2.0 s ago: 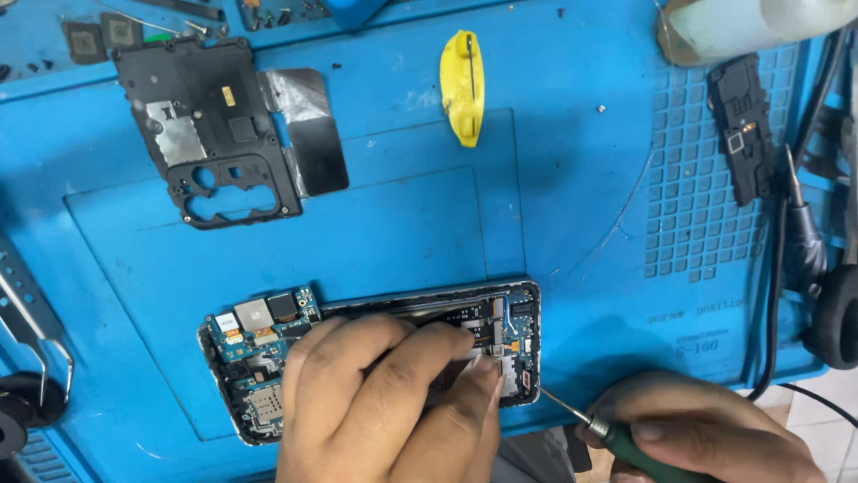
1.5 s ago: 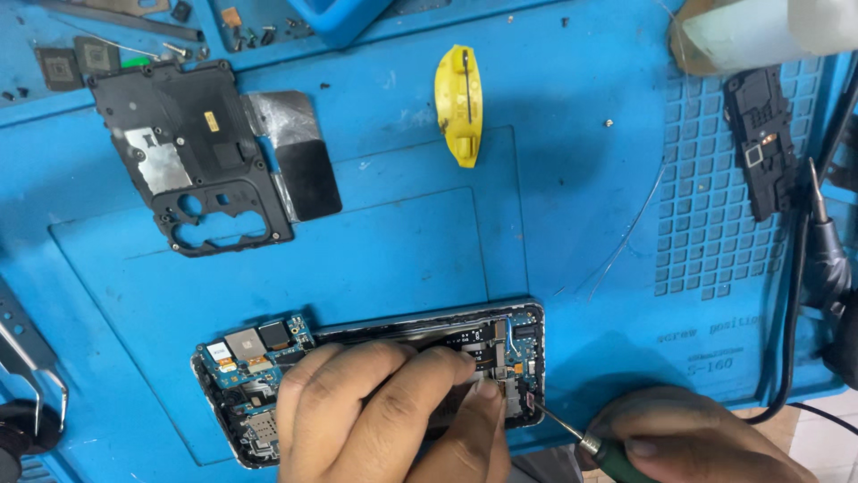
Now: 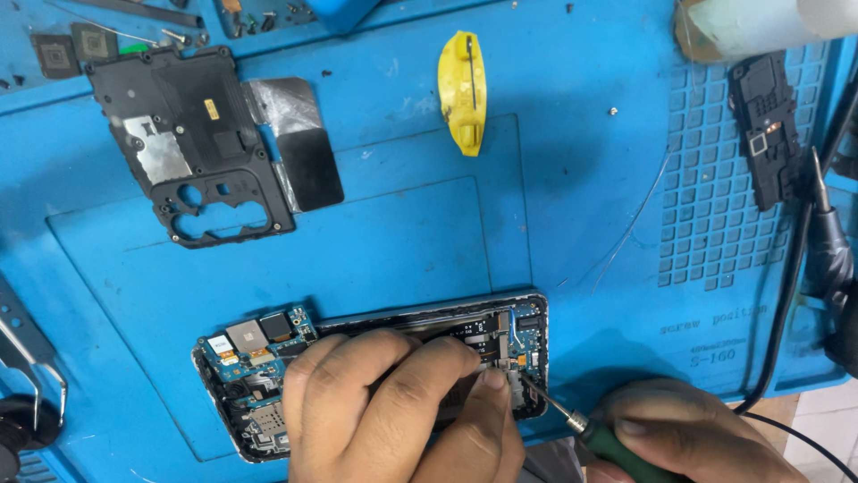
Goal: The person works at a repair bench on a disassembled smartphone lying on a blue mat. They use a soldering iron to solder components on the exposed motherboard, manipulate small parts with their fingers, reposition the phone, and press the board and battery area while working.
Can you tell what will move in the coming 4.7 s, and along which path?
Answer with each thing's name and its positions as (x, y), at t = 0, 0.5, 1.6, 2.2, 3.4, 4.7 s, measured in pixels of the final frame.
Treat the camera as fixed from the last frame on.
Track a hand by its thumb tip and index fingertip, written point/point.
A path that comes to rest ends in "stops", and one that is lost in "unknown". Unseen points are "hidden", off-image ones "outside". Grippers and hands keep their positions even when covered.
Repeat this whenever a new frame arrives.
green-handled soldering iron: (627, 459) (627, 458) (623, 453) (626, 454) (679, 450) (802, 328)
left hand: (504, 387)/(488, 402) (502, 398)/(489, 398) (503, 402)/(485, 392) (500, 398)/(482, 391) (484, 447)/(451, 430) (323, 397)/(227, 390)
right hand: (641, 438)/(622, 403) (640, 475)/(637, 414) (591, 450)/(633, 408) (601, 443)/(641, 401) (664, 449)/(706, 398) (667, 285)/(749, 284)

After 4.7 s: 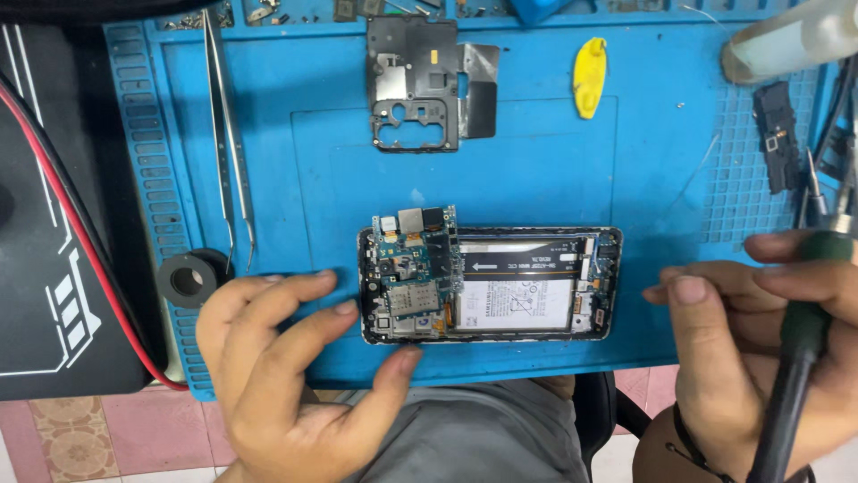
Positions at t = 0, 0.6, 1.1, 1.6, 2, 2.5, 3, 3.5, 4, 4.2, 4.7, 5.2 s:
green-handled soldering iron: (804, 322) (849, 419) (848, 416) (847, 414) (846, 412) (755, 357) (764, 349) (711, 361) (580, 280) (564, 252) (565, 235) (742, 227)
left hand: (403, 348)/(343, 317) (439, 371)/(356, 311) (368, 394)/(276, 350) (380, 416)/(374, 350) (383, 446)/(389, 399) (394, 471)/(387, 423) (629, 395)/(607, 324) (595, 377)/(583, 321) (500, 275)/(493, 267) (459, 239)/(461, 216) (457, 235)/(454, 218) (432, 224)/(420, 206)
right hand: (695, 290)/(763, 286) (741, 343)/(799, 322) (763, 359)/(808, 325) (771, 365)/(825, 338) (746, 356)/(819, 359) (646, 308)/(746, 289) (659, 308)/(763, 293) (615, 337)/(704, 314) (532, 283)/(570, 255) (520, 264)/(554, 237) (521, 244)/(552, 217) (766, 248)/(760, 213)

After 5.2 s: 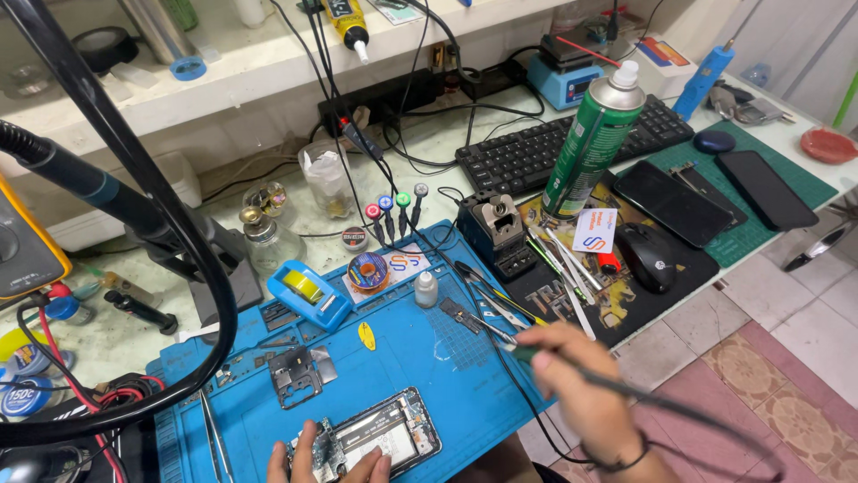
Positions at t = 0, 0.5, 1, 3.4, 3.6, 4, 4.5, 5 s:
green-handled soldering iron: (547, 354) (604, 235) (530, 207) (515, 213) stops
black computer mouse: (646, 256) (646, 256) (646, 256) (634, 243) (636, 241) (642, 242) (638, 243) (632, 240)
right hand: (541, 361)/(526, 345) (576, 230)/(580, 225) (496, 201)/(506, 191) (619, 253)/(628, 225) (619, 250)/(630, 221) (637, 254)/(638, 225) (627, 252)/(636, 228) (615, 247)/(629, 220)

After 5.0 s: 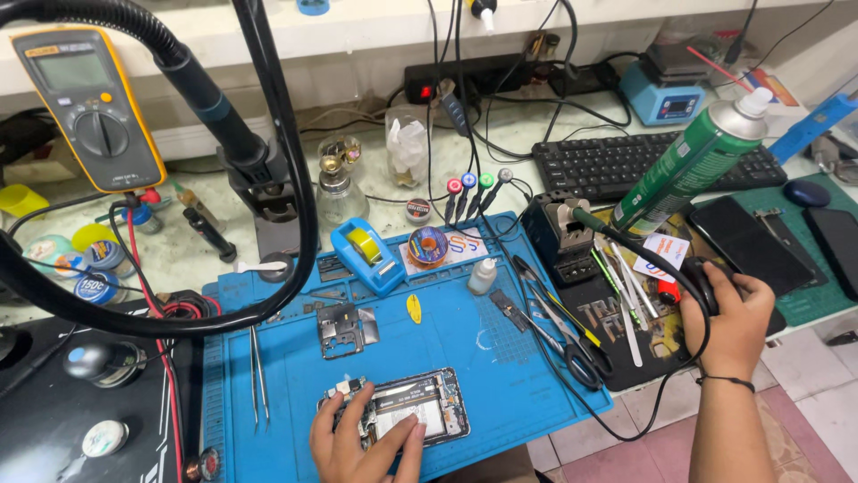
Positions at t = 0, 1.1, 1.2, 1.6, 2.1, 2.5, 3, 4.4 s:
black computer mouse: (705, 282) (702, 282) (701, 282) (708, 286) (703, 304) (703, 304) hidden hidden
left hand: (415, 433)/(408, 424) (414, 432)/(406, 418) (413, 432)/(405, 418) (413, 429)/(404, 419) (420, 437)/(414, 425) (436, 460)/(432, 440) outside/(419, 440) (437, 476)/(407, 431)
right hand: (683, 285)/(705, 260) (675, 293)/(701, 264) (675, 292)/(699, 261) (712, 282)/(739, 260) (475, 448)/(468, 407) (439, 460)/(432, 435) (466, 476)/(476, 429) (466, 479)/(472, 443)

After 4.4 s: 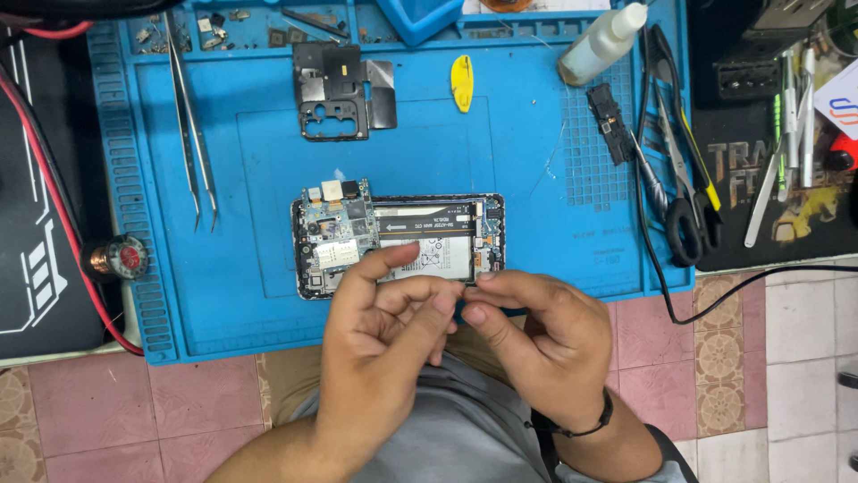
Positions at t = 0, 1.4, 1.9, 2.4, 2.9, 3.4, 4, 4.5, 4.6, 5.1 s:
green-handled soldering iron: hidden hidden (616, 260) (602, 256) (604, 258) (609, 274) (592, 328) (576, 326) stops
short thin wire: (468, 286) hidden hidden hidden hidden hidden (481, 294) stops
left hand: (444, 308)/(413, 250) (439, 282)/(413, 245) (444, 292)/(414, 260) (445, 300)/(419, 269) (444, 295)/(424, 286) (449, 292)/(423, 269) (467, 312)/(428, 282) (477, 323)/(434, 301) (480, 322)/(435, 302) (481, 316)/(435, 300)
right hand: (474, 313)/(492, 279) outside (599, 248)/(612, 232) (554, 240)/(579, 228) (557, 240)/(582, 228) (572, 260)/(600, 255) (558, 347)/(584, 319) (549, 357)/(593, 334) (552, 354)/(594, 336) (568, 365)/(599, 338)

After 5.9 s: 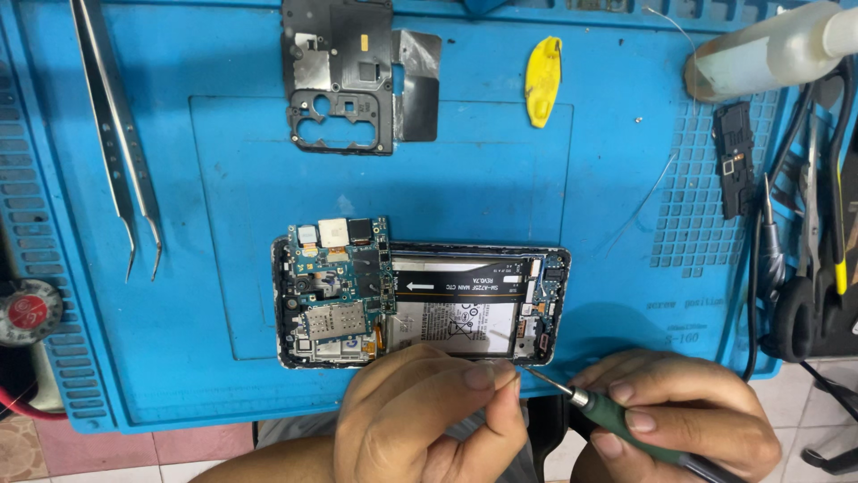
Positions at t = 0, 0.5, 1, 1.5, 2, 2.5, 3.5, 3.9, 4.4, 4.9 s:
green-handled soldering iron: (643, 436) (647, 434) (637, 418) outside (808, 307) (650, 386) (670, 367) (701, 405) (669, 433) (646, 433)
left hand: (513, 375)/(464, 370) (514, 374)/(470, 371) (511, 367)/(470, 359) (493, 343)/(446, 333) (497, 342)/(449, 330) (507, 369)/(452, 372) (511, 364)/(492, 381) (516, 350)/(492, 373) (521, 348)/(493, 384) (516, 353)/(493, 399)
right hand: (601, 425)/(646, 413) (599, 424)/(650, 410) (594, 411)/(643, 389) outside outside (553, 360)/(630, 337) (590, 349)/(660, 322) (653, 377)/(696, 343) (616, 397)/(656, 375) (594, 397)/(639, 373)

